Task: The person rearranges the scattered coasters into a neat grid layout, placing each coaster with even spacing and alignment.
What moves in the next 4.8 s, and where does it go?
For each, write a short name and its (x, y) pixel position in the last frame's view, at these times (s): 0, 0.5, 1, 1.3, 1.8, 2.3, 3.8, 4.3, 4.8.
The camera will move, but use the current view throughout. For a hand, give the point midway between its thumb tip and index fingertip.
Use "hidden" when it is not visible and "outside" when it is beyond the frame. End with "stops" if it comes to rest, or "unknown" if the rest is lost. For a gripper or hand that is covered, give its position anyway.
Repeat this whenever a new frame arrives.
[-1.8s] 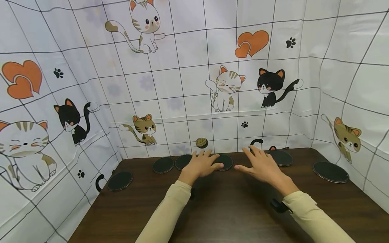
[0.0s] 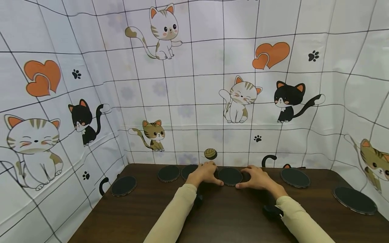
round black coaster: (230, 176) (230, 176) (230, 175) (229, 173) (225, 177) (217, 180) (209, 197) (207, 201) (207, 203)
left hand: (223, 177) (224, 178) (224, 175) (222, 174) (217, 178) (209, 183) (200, 200) (197, 203) (196, 206)
right hand: (240, 178) (239, 179) (240, 177) (239, 175) (236, 179) (228, 181) (219, 199) (217, 204) (217, 207)

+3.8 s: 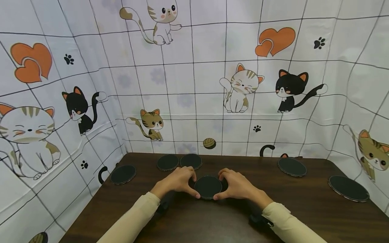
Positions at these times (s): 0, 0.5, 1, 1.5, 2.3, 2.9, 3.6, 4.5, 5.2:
left hand: (199, 189) (197, 193) (196, 196) (196, 197) (195, 195) (189, 177) (187, 164) stops
right hand: (218, 188) (216, 193) (216, 196) (216, 196) (216, 192) (211, 182) (204, 173) (198, 166) (200, 167)

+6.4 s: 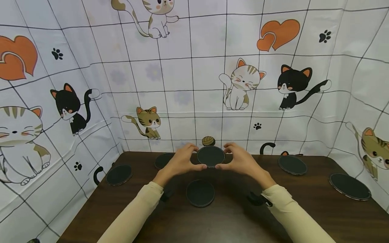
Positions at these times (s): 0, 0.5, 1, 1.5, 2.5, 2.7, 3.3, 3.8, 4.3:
round black coaster: (211, 157) (220, 166) (226, 172) (227, 174) (229, 185) (229, 188) (230, 191) stops
left hand: (204, 158) (213, 168) (217, 174) (218, 177) (219, 187) (219, 190) stops
right hand: (220, 157) (231, 169) (237, 170) (238, 173) (242, 188) (241, 189) (242, 193) stops

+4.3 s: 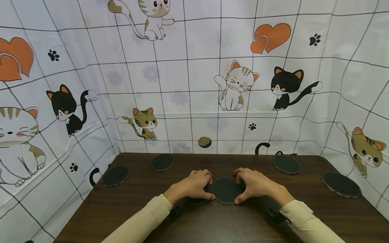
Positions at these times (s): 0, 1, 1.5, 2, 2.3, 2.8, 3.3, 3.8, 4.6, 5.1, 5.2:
left hand: (215, 192) (215, 192) (231, 177) (258, 165) (261, 165) (270, 165) (278, 166) (280, 167) (277, 169) (276, 161) (274, 161)
right hand: (238, 193) (238, 191) (258, 177) (281, 170) (286, 169) (296, 167) (298, 169) (297, 170) (296, 169) (296, 161) (295, 161)

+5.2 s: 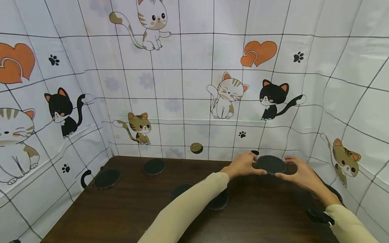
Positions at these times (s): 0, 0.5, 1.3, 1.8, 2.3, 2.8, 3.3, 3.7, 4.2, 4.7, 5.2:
round black coaster: (271, 165) (268, 165) (261, 170) (258, 175) (253, 181) (248, 191) (246, 196) (245, 197) stops
left hand: (262, 167) (259, 168) (251, 173) (247, 178) (243, 184) (238, 197) (236, 200) stops
right hand: (281, 167) (278, 169) (270, 174) (268, 179) (264, 185) (258, 191) (256, 197) (255, 200) stops

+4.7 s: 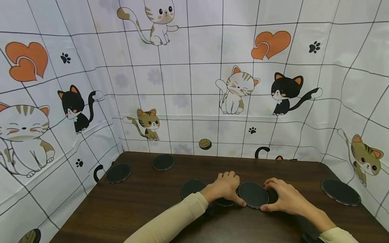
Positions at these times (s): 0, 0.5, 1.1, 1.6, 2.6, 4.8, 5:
round black coaster: (340, 192) (340, 192) (340, 192) (340, 192) (340, 192) (330, 190) (329, 189)
left hand: (243, 195) (243, 197) (243, 196) (259, 186) (303, 182) (317, 189) (316, 190)
right hand: (263, 197) (264, 198) (266, 196) (274, 191) unknown

